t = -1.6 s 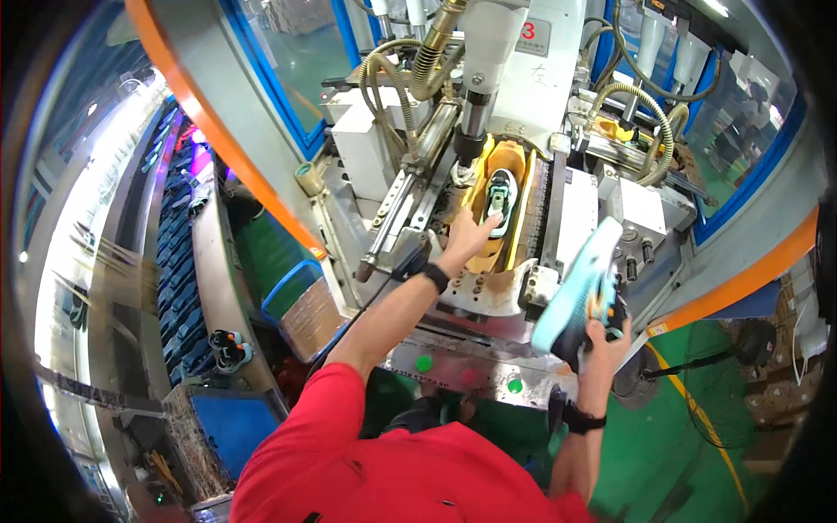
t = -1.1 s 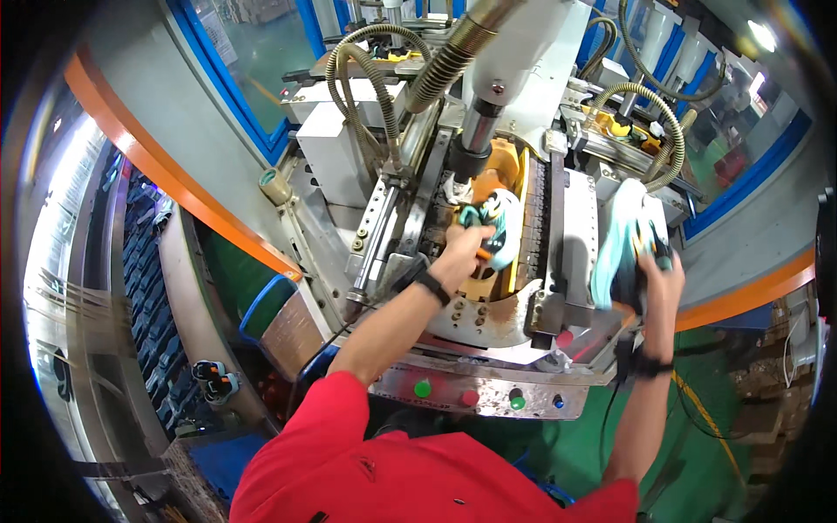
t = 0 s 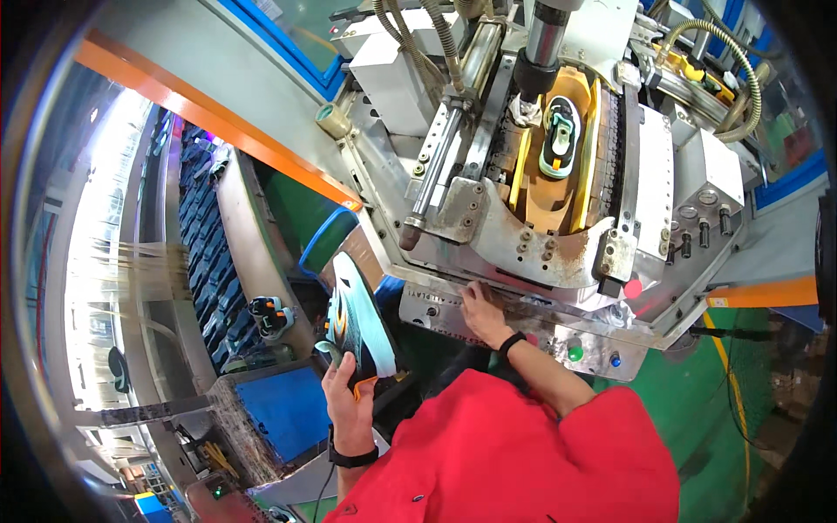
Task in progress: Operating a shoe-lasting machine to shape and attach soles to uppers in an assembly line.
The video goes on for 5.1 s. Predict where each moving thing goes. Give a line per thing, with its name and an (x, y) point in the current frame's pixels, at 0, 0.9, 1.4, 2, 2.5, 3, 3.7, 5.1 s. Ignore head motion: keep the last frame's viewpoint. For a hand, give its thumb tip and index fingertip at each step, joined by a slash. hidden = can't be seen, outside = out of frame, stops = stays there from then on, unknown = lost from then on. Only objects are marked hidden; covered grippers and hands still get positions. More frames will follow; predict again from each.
black and turquoise sneaker: (358, 320) (382, 349) (351, 453) (345, 506) outside hidden hidden hidden
black and turquoise sneaker: hidden hidden hidden hidden hidden hidden (354, 450) (424, 216)
black and turquoise sneaker: hidden hidden hidden (143, 426) (140, 421) (156, 470) (256, 411) (569, 142)
left hand: (347, 355)/(348, 345) (378, 374)/(381, 360) (377, 441)/(378, 428) (359, 490)/(364, 490) (329, 517)/(334, 518) (330, 467)/(339, 462) (244, 454)/(263, 417) (435, 278)/(439, 250)
right hand: (464, 304)/(463, 291) outside unknown

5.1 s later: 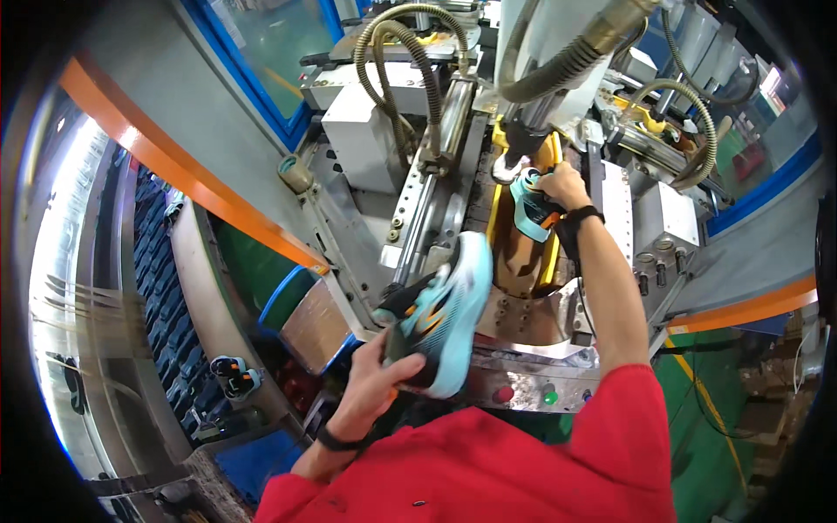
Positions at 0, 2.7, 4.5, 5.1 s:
black and turquoise sneaker: (438, 316) outside hidden hidden
black and turquoise sneaker: hidden hidden outside (549, 387)
left hand: (426, 355)/(423, 324) outside outside (512, 366)/(490, 315)

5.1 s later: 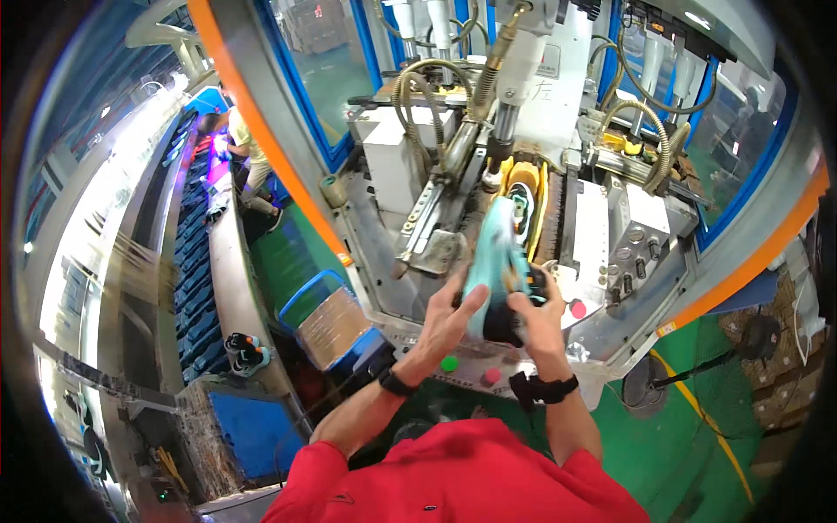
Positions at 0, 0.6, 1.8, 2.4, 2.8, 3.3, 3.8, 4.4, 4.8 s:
black and turquoise sneaker: (521, 209) (517, 208) (350, 344) (376, 364) (389, 384) (337, 470) outside outside hidden
black and turquoise sneaker: (501, 272) (639, 263) (520, 203) (520, 203) (520, 203) hidden hidden hidden hidden
left hand: (482, 286)/(470, 261) (521, 221)/(506, 216) (329, 373)/(339, 372) (356, 396)/(367, 395) (365, 406)/(373, 400) (342, 470)/(351, 468) outside outside (268, 502)/(284, 489)
right hand: (511, 297)/(524, 268) (654, 290)/(668, 277) (427, 343)/(427, 335) (423, 355)/(425, 349) (414, 354)/(413, 346) (374, 325)/(371, 320) (107, 459)/(96, 451) unknown

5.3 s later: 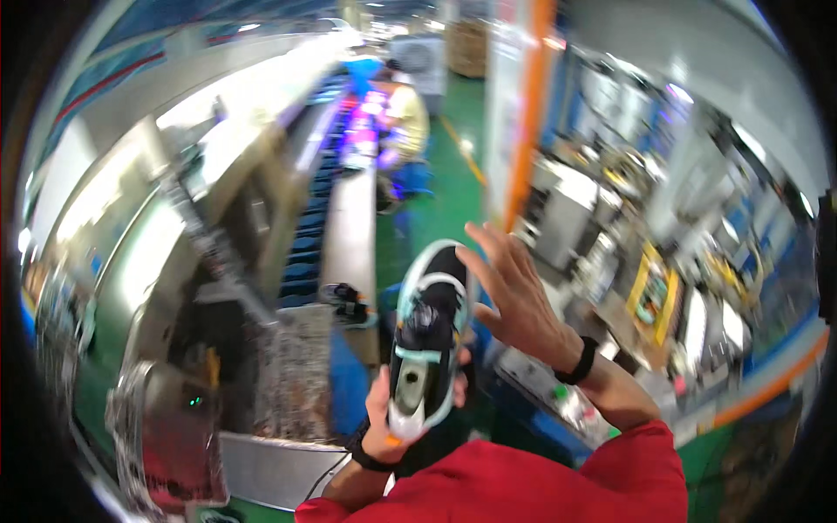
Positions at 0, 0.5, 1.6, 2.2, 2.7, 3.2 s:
black and turquoise sneaker: (651, 295) (651, 295) (590, 310) (526, 337) (541, 352) (540, 370)
black and turquoise sneaker: (429, 337) (673, 337) (648, 294) (663, 278) stops
left hand: (378, 363)/(448, 342) (656, 327)/(637, 314) (576, 334)/(565, 323) (513, 357)/(504, 360) (530, 375)/(526, 374) (528, 390)/(525, 389)
right hand: (468, 310)/(465, 251) (675, 353)/(681, 340) (654, 284)/(662, 285) (586, 351)/(591, 340) (607, 329)/(612, 320) (709, 186)/(713, 183)

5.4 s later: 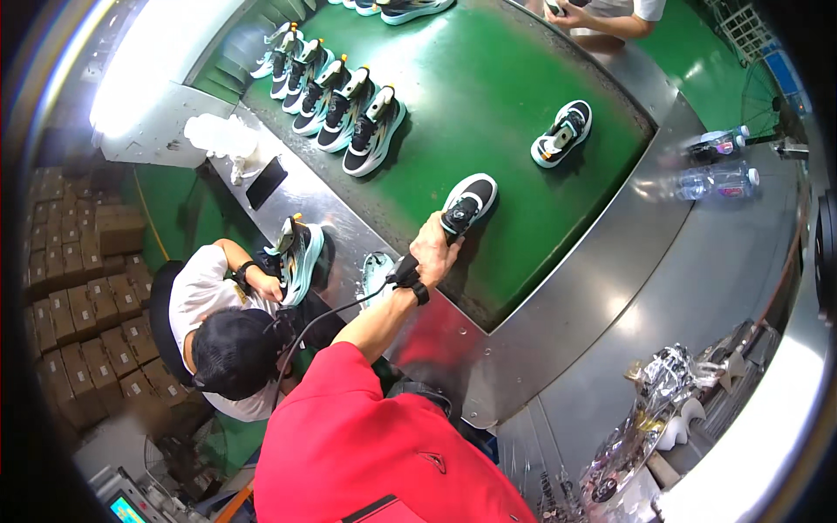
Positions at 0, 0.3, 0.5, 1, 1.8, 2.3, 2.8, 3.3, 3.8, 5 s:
black and turquoise sneaker: (466, 207) (464, 199) (381, 146) stops
left hand: (460, 239)/(446, 213) (459, 232)/(446, 201) (474, 257)/(468, 220) outside outside outside outside outside outside outside

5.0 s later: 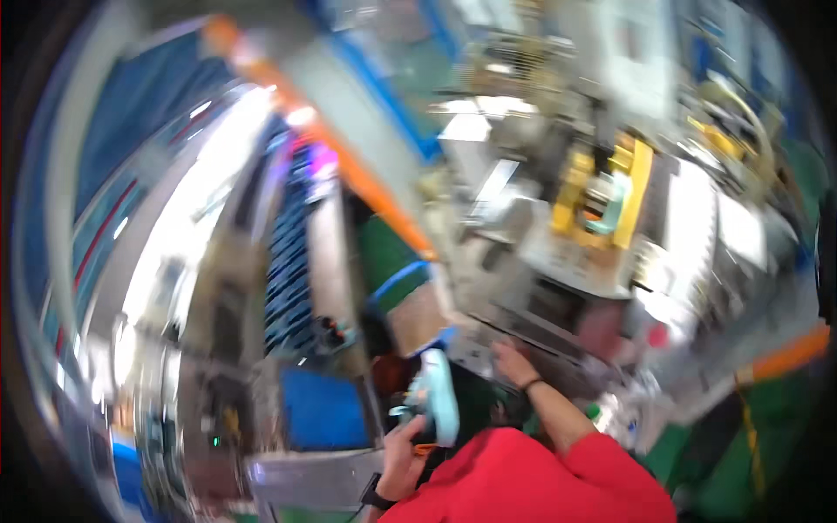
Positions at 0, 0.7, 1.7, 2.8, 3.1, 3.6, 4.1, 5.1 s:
black and turquoise sneaker: (432, 399) (352, 481) outside hidden hidden hidden hidden hidden
black and turquoise sneaker: hidden hidden hidden (605, 212) (605, 212) (605, 212) (605, 212) (434, 305)
black and turquoise sneaker: hidden (154, 446) (157, 449) (154, 417) (301, 413) (480, 348) (661, 361) (620, 225)
left hand: (416, 420)/(422, 415) (352, 483)/(358, 485) (310, 501)/(313, 507) (238, 434)/(259, 413) (284, 411)/(338, 397) (463, 362)/(463, 327) (597, 220)/(580, 221) (414, 330)/(423, 321)
right hand: (494, 359)/(492, 352) (354, 329)/(344, 324) (154, 439)/(147, 440) (156, 380)/(152, 370) (283, 354)/(291, 337) (480, 386)/(510, 339) (657, 397)/(686, 368) (609, 203)/(622, 197)

